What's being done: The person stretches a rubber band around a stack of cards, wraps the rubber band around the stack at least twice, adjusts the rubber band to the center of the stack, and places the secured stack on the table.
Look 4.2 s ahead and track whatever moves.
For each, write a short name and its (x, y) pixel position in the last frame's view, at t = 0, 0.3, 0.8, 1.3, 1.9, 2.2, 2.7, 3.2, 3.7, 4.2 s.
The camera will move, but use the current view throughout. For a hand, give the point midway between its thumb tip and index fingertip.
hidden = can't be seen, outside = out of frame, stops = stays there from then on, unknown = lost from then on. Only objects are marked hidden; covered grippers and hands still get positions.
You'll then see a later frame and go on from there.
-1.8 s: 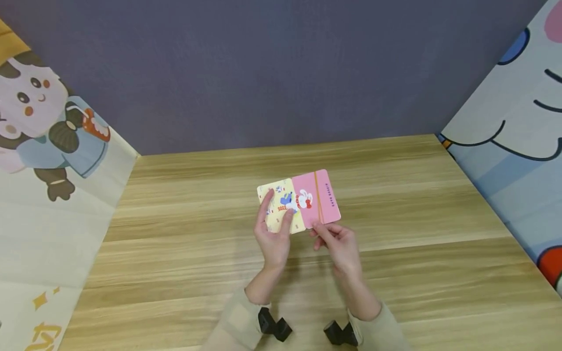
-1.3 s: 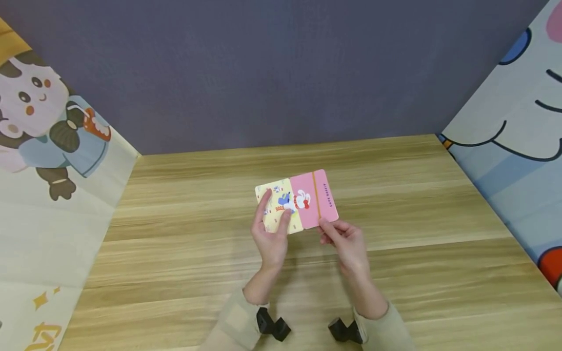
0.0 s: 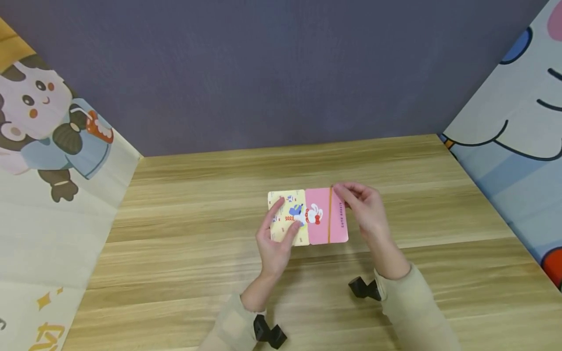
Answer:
stack of pink and yellow cartoon cards: (307, 216) (308, 217) (314, 222) (308, 217) (313, 221) (309, 219) (309, 216) (296, 202) stops
orange rubber band: (330, 215) (331, 217) (333, 223) (328, 217) (330, 222) (326, 219) (327, 217) (313, 200) stops
left hand: (292, 213) (294, 214) (299, 216) (294, 214) (298, 216) (295, 215) (294, 213) (280, 200) stops
right hand: (343, 190) (336, 189) (326, 193) (331, 188) (323, 194) (328, 192) (325, 196) (324, 217) (319, 228) (316, 225)

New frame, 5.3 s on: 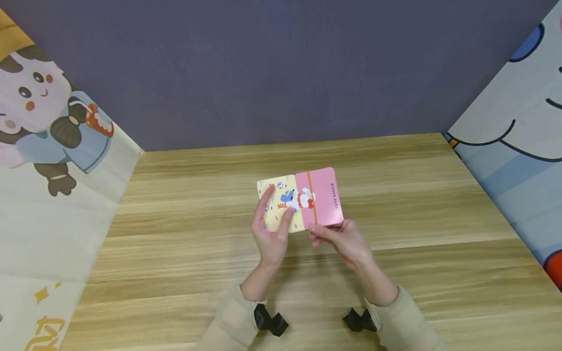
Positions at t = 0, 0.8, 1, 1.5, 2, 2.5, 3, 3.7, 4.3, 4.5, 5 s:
stack of pink and yellow cartoon cards: (299, 201) (304, 206) (308, 208) (310, 212) (315, 217) (313, 215) (313, 218) (307, 211) (297, 187) (297, 186) (308, 178)
orange rubber band: (313, 199) (319, 205) (322, 207) (324, 212) (327, 218) (324, 215) (324, 218) (317, 211) (307, 186) (306, 185) (313, 179)
left hand: (285, 200) (290, 203) (293, 204) (296, 209) (301, 212) (299, 211) (302, 213) (294, 207) (280, 186) (280, 184) (296, 176)
right hand: (317, 226) (336, 191) (334, 181) (326, 185) (317, 189) (325, 188) (323, 191) (324, 181) (321, 210) (322, 214) (313, 206)

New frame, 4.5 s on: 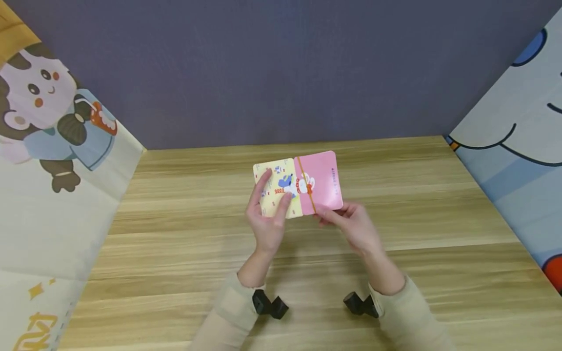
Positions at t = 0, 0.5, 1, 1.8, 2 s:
stack of pink and yellow cartoon cards: (298, 186) (309, 178) (306, 179) (311, 183) (311, 183)
left hand: (282, 184) (297, 176) (292, 176) (298, 179) (298, 180)

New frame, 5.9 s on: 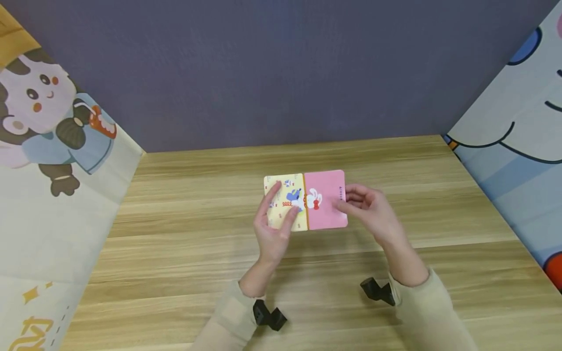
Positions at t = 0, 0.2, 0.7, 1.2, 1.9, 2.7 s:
left hand: (291, 197) (290, 196) (288, 198) (279, 210) (281, 214) (279, 216)
right hand: (339, 201) (342, 206) (343, 214) (342, 212) (334, 213) (328, 215)

